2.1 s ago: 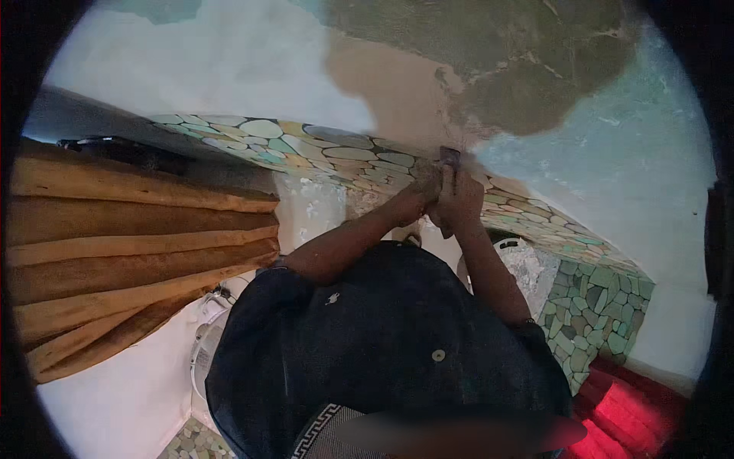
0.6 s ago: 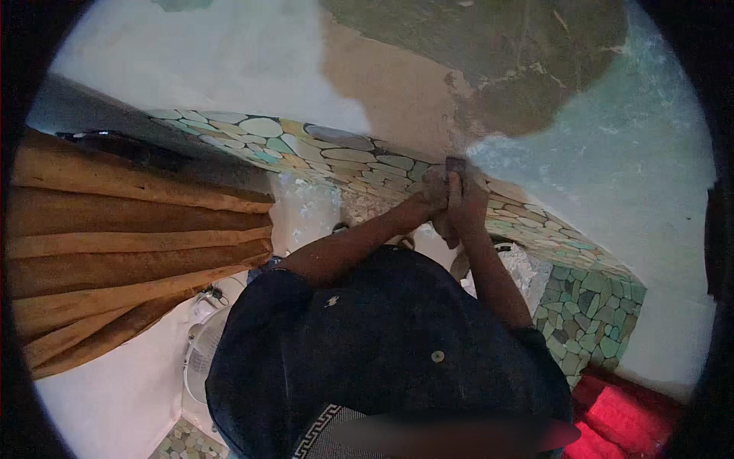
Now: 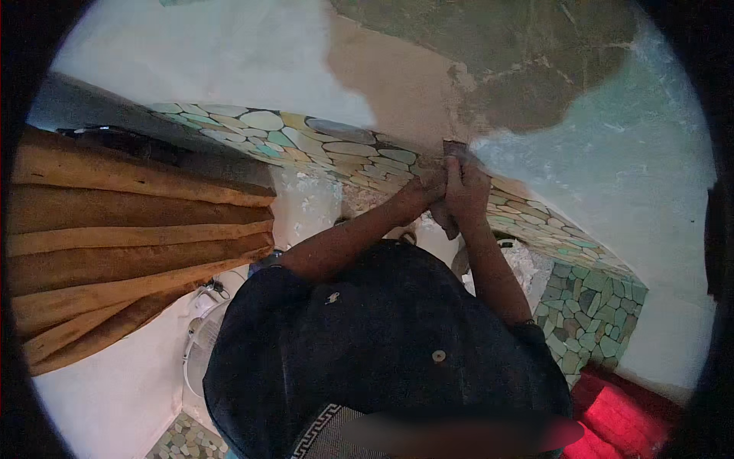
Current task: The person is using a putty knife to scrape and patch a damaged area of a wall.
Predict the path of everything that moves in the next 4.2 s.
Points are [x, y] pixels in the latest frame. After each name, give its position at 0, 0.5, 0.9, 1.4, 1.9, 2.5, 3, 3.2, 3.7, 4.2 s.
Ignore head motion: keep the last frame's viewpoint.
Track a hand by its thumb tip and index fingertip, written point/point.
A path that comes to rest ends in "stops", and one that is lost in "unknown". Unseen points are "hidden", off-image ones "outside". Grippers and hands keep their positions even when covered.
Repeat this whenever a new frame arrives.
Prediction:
metal putty knife: [454, 157] [455, 162] [460, 159] [450, 135] [451, 148] [450, 140] [451, 147] [450, 125] [451, 135] [453, 156]
folded brown sandpaper: [435, 186] [436, 189] [440, 186] [428, 160] [427, 173] [426, 165] [426, 171] [422, 152] [424, 164] [429, 180]
left hand: [448, 188]/[452, 184] [448, 193]/[450, 183] [449, 186]/[453, 183] [444, 170]/[448, 166] [441, 178]/[442, 170] [440, 174]/[441, 169] [437, 174]/[440, 167] [436, 172]/[436, 162] [437, 169]/[438, 162] [440, 180]/[444, 174]
right hand: [451, 163]/[458, 160] [451, 164]/[453, 162] [454, 162]/[458, 158] [448, 146]/[452, 146] [446, 152]/[450, 154] [449, 151]/[452, 153] [446, 148]/[449, 146] [445, 140]/[447, 139] [448, 143]/[450, 140] [449, 158]/[452, 159]

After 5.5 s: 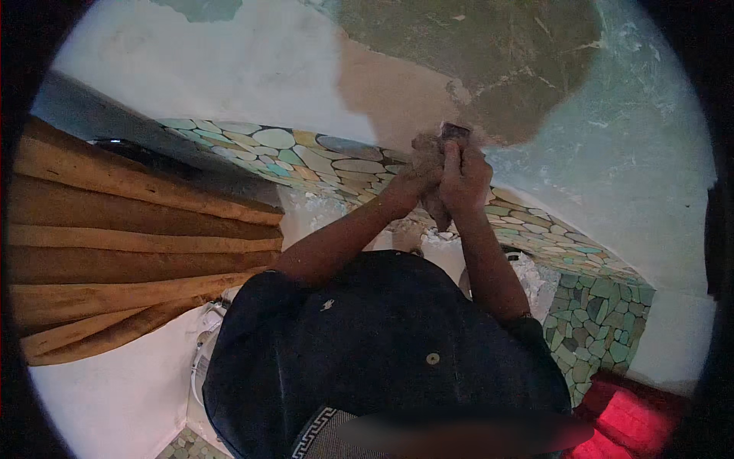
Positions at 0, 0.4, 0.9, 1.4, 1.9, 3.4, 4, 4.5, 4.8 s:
metal putty knife: [453, 140] [454, 143] [448, 151] [449, 143] [451, 147] [466, 130] [456, 117] [447, 124] [429, 126]
folded brown sandpaper: [429, 168] [427, 168] [419, 175] [418, 166] [419, 169] [432, 162] [422, 151] [410, 158] [400, 171]
left hand: [442, 177]/[443, 172] [439, 174]/[440, 176] [432, 178]/[430, 177] [432, 173]/[435, 166] [429, 171]/[435, 168] [446, 167]/[457, 162] [438, 157]/[449, 151] [425, 161]/[434, 153] [407, 172]/[416, 155]
right hand: [451, 152]/[456, 151] [450, 150]/[450, 151] [444, 154]/[441, 156] [445, 149]/[442, 150] [447, 149]/[443, 148] [466, 134]/[459, 127] [451, 124]/[445, 127] [441, 129]/[431, 126] [439, 145]/[424, 131]

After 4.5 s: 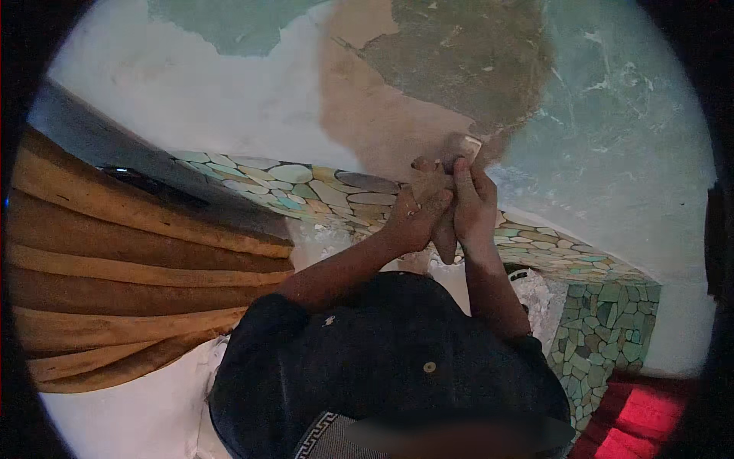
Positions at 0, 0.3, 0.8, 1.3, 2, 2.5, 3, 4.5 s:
metal putty knife: [463, 157] [446, 160] [452, 166] [488, 170] [484, 175] [416, 183] [406, 186] [390, 188]
folded brown sandpaper: [432, 192] [423, 204] [429, 218] [446, 206] [451, 190] [398, 192] [381, 207] [366, 201]
left hand: [446, 194]/[454, 186] [431, 205]/[437, 188] [432, 216]/[437, 189] [450, 215]/[454, 187] [459, 199]/[451, 174] [403, 198]/[399, 186] [383, 230]/[381, 201] [374, 208]/[379, 191]
right hand: [460, 163]/[448, 160] [458, 178]/[442, 165] [453, 201]/[447, 180] [485, 199]/[482, 185] [482, 190]/[484, 176] [412, 195]/[411, 186] [405, 195]/[393, 190] [388, 189]/[377, 193]

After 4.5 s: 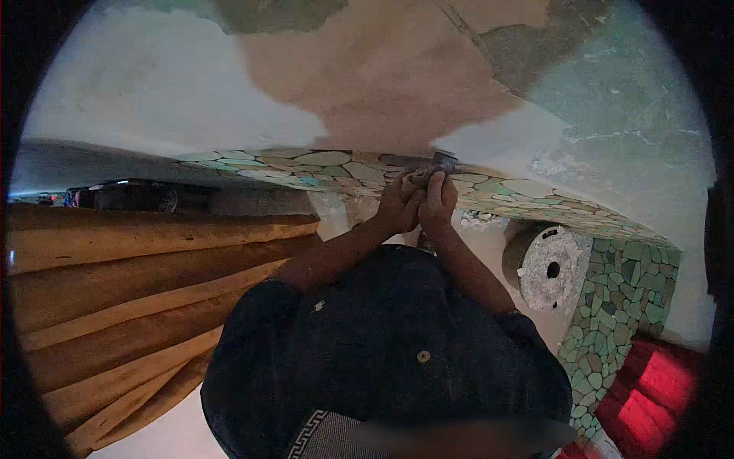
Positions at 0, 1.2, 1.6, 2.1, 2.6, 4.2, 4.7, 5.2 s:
metal putty knife: [442, 170] [440, 164] [444, 156] [440, 162] [445, 153] [451, 141] [454, 147] [455, 137]
folded brown sandpaper: [415, 184] [412, 182] [413, 174] [412, 179] [413, 173] [417, 162] [420, 170] [420, 161]
left hand: [425, 192]/[427, 172] [422, 190]/[427, 169] [422, 184]/[428, 165] [425, 185]/[427, 165] [425, 186]/[428, 165] [428, 179]/[431, 153] stops
right hand: [440, 172]/[427, 175] [440, 166]/[426, 172] [442, 164]/[428, 167] [443, 161]/[427, 167] [443, 156]/[430, 157] [449, 145]/[435, 144] [459, 146]/[440, 150] [451, 142]/[437, 145]

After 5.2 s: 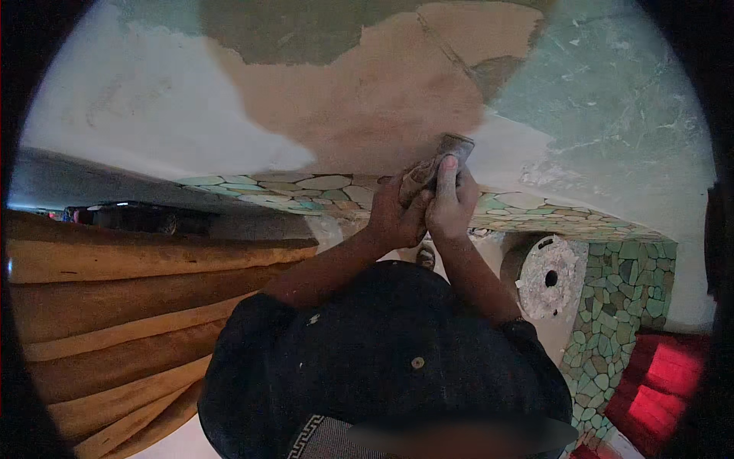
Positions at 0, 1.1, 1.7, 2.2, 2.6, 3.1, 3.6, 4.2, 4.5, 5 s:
metal putty knife: [451, 156] [454, 158] [459, 147] [458, 156] [468, 138] [484, 111] [472, 133] [440, 189] [446, 175] [439, 185]
folded brown sandpaper: [419, 180] [419, 183] [422, 171] [420, 180] [428, 166] [436, 149] [430, 169] [418, 203] [421, 193] [410, 201]
left hand: [430, 197]/[430, 170] [430, 197]/[426, 168] [429, 186]/[428, 157] [436, 189]/[434, 159] [439, 183]/[434, 156] [448, 167]/[448, 141] [446, 184]/[437, 160] [427, 212]/[422, 196] [433, 204]/[430, 184] [423, 215]/[427, 196]
right hand: [447, 161]/[434, 165] [452, 159]/[438, 164] [457, 152]/[438, 158] [462, 150]/[442, 156] [467, 141]/[447, 152] [477, 123]/[456, 129] [476, 140]/[451, 146] [440, 191]/[427, 194] [446, 179]/[433, 181] [439, 186]/[422, 191]

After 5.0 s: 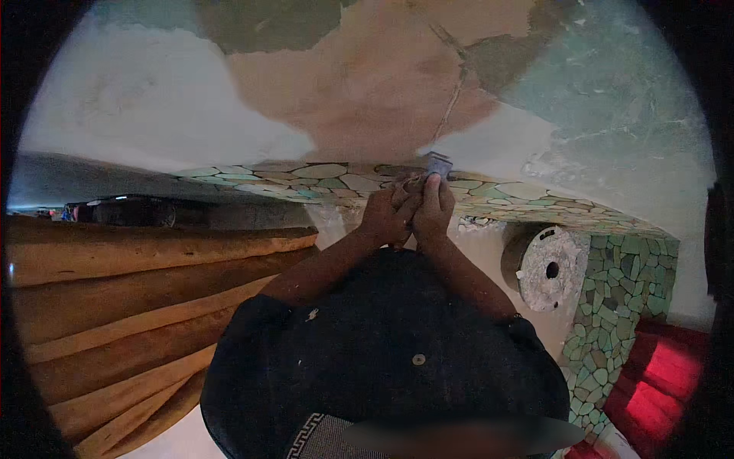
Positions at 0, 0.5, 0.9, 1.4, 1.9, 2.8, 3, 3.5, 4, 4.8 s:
metal putty knife: [437, 173] [429, 168] [429, 169] [442, 160] [425, 173] [418, 166] [416, 169] [419, 166] [412, 177] [415, 172]
folded brown sandpaper: [407, 190] [395, 183] [400, 181] [410, 173] [395, 194] [397, 185] [395, 193] [400, 191] [391, 199] [393, 194]
left hand: [421, 204]/[425, 185] [408, 200]/[404, 178] [408, 195]/[401, 172] [421, 189]/[413, 161] [404, 208]/[396, 190] [406, 203]/[404, 181] [408, 205]/[403, 182] [412, 203]/[408, 183] [405, 206]/[401, 187] [406, 203]/[403, 183]
right hand: [437, 175]/[420, 179] [432, 170]/[408, 173] [436, 170]/[409, 168] [452, 163]/[422, 161] [436, 176]/[408, 177] [423, 170]/[406, 173] [422, 177]/[407, 173] stops

